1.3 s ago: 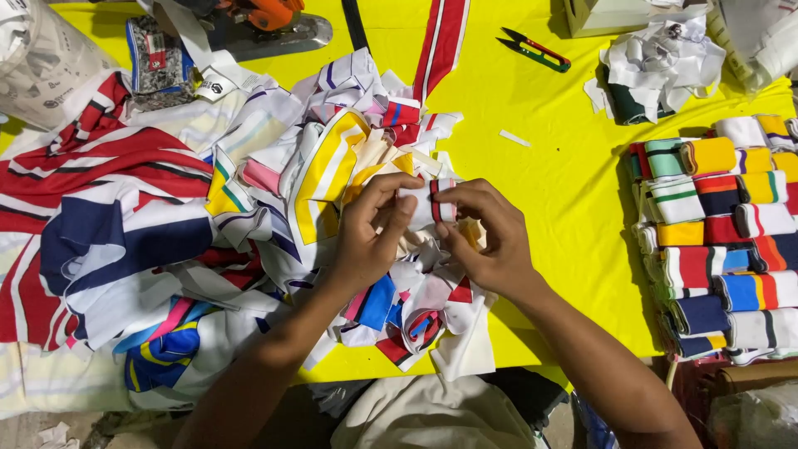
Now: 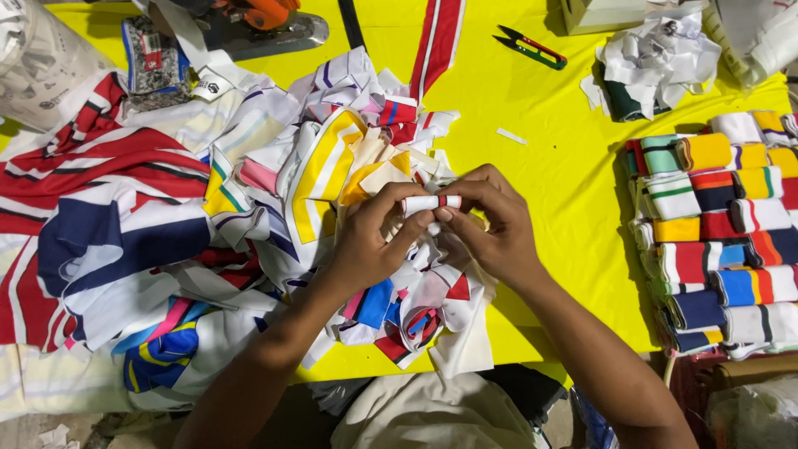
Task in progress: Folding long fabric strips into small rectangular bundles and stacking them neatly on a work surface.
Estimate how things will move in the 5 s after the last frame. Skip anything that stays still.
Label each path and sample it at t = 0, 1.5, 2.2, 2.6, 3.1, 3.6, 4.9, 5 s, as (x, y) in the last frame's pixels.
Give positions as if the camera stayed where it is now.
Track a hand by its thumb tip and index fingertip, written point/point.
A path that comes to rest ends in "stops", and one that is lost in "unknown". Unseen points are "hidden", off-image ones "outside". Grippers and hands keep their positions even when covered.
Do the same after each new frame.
white fabric bundle with red and black stripe: (431, 203) (781, 243) (759, 256) (748, 257) (733, 252) stops
plain white fabric strip: (465, 337) (465, 337) (465, 337) (465, 337) (465, 337) (465, 337) (444, 181) (448, 178)
left hand: (429, 215)/(433, 199) (758, 249)/(772, 243) (705, 268)/(733, 263) (701, 265)/(706, 260) (675, 289)/(695, 281) (457, 288)/(465, 273) (410, 204)/(410, 169) (408, 200)/(406, 163)
right hand: (440, 210)/(438, 192) (788, 265)/outside (758, 262)/(771, 249) (732, 263)/(750, 246) (717, 247)/(736, 236) (493, 229)/(494, 217) (482, 159)/(484, 141) (498, 145)/(501, 133)

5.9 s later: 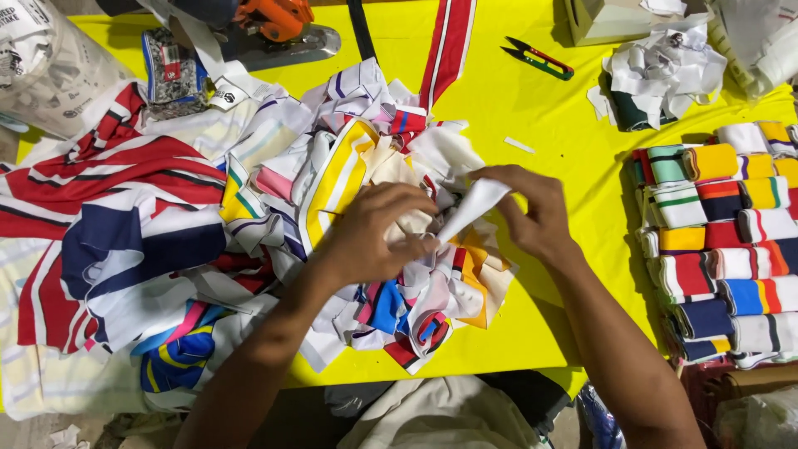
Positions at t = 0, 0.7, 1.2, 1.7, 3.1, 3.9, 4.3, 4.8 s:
plain white fabric strip: (471, 207) (581, 130) (474, 206) (473, 207) (428, 199) (430, 197) (437, 200) (442, 192)
left hand: (429, 244)/(436, 215) (419, 279)/(420, 264) (455, 243)/(434, 160) (423, 236)/(432, 222) (409, 200)/(418, 173) (393, 216)/(410, 216) (399, 202)/(418, 191) (412, 202)/(407, 221)
right hand: (497, 191)/(471, 172) (647, 127)/(646, 101) (506, 228)/(478, 220) (514, 157)/(497, 154) (466, 217)/(452, 179) (473, 217)/(457, 213) (490, 192)/(456, 212) (486, 192)/(478, 180)

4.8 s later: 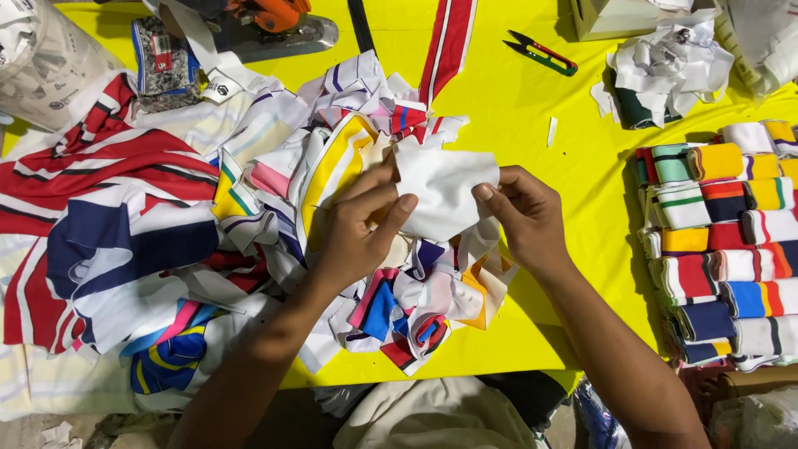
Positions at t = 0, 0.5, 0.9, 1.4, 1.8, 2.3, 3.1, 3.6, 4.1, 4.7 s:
plain white fabric strip: (443, 191) (437, 191) (435, 197) (435, 203) (435, 218) (437, 215) (435, 197) (434, 200) (433, 209) (436, 203)
left hand: (412, 202)/(407, 221) (429, 225)/(435, 179) (423, 215)/(420, 177) (428, 225)/(434, 216) (417, 218)/(429, 210) (417, 215)/(422, 221) (419, 213)/(419, 195) (409, 200)/(409, 179) (410, 194)/(411, 192) (400, 194)/(392, 205)
right hand: (488, 191)/(480, 179) (453, 218)/(454, 187) (449, 221)/(437, 199) (453, 227)/(440, 221) (449, 228)/(448, 197) (470, 214)/(458, 213) (472, 207)/(470, 174) (474, 202)/(472, 183) (481, 190)/(472, 190) (465, 195)/(463, 185)

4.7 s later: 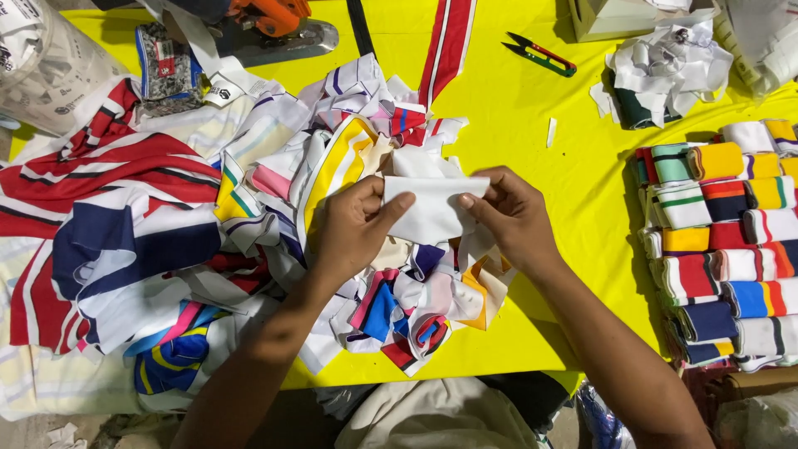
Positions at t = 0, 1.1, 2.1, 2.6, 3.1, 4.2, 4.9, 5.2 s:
plain white fabric strip: (434, 206) (428, 210) (430, 195) (434, 185) (429, 185) (433, 184) (436, 206) (440, 206)
left hand: (398, 197)/(390, 208) (402, 198)/(398, 190) (411, 228)/(407, 188) (398, 199)/(401, 186) (408, 203)/(403, 184) (401, 196)/(406, 186) (399, 196)/(410, 204) (387, 198)/(402, 202)
right hand: (463, 197)/(461, 188) (468, 201)/(460, 198) (472, 190)/(464, 176) (464, 211)/(463, 172) (468, 205)/(466, 174) (468, 204)/(459, 177) (482, 206)/(470, 199) (492, 197)/(483, 190)

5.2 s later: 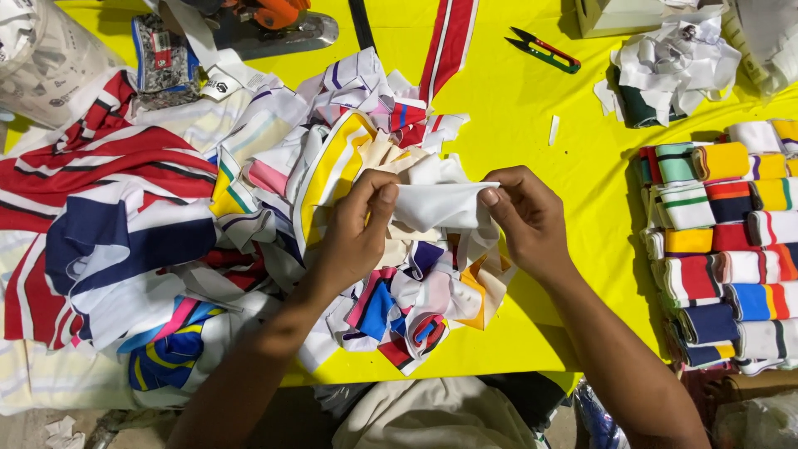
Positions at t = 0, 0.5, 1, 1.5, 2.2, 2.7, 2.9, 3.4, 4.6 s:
plain white fabric strip: (440, 205) (454, 199) (440, 196) (439, 180) (434, 180) (429, 177) (436, 195) (440, 208) (541, 97)
left hand: (386, 196)/(402, 200) (401, 204)/(390, 171) (389, 187)/(404, 172) (414, 204)/(417, 190) (409, 204)/(408, 187) (406, 202)/(405, 194) (417, 206)/(415, 195) (393, 196)/(397, 185) (471, 131)/(487, 31)
right hand: (494, 196)/(484, 188) (523, 181)/(514, 170) (498, 167)/(489, 141) (474, 196)/(476, 183) (471, 203)/(472, 176) (478, 190)/(470, 182) (471, 196)/(463, 183) (489, 191)/(472, 175) (608, 114)/(618, 75)

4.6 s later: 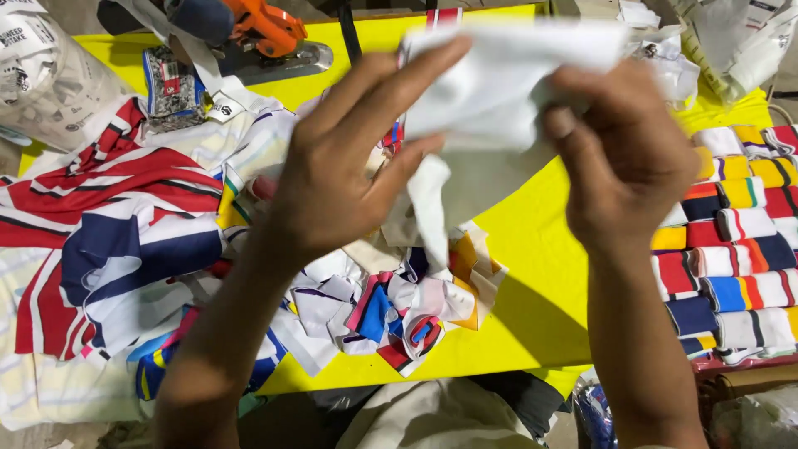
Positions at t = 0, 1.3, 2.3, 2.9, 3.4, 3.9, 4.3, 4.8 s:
plain white fabric strip: (499, 100) (421, 189) (435, 221) (437, 221) (417, 199) (426, 188) (450, 156) (437, 184)
left hand: (445, 131)/(447, 48) (399, 207)/(402, 187) (416, 222)/(421, 203) (413, 216)/(422, 207) (390, 190)/(390, 163) (406, 197)/(406, 171) (414, 168)/(412, 129) (403, 188)/(413, 177)
right hand: (556, 112)/(561, 80) (454, 203)/(452, 182) (463, 212)/(460, 200) (469, 201)/(465, 191) (461, 212)/(464, 163) (469, 193)/(467, 172) (512, 172)/(524, 142) (479, 188)/(474, 177)

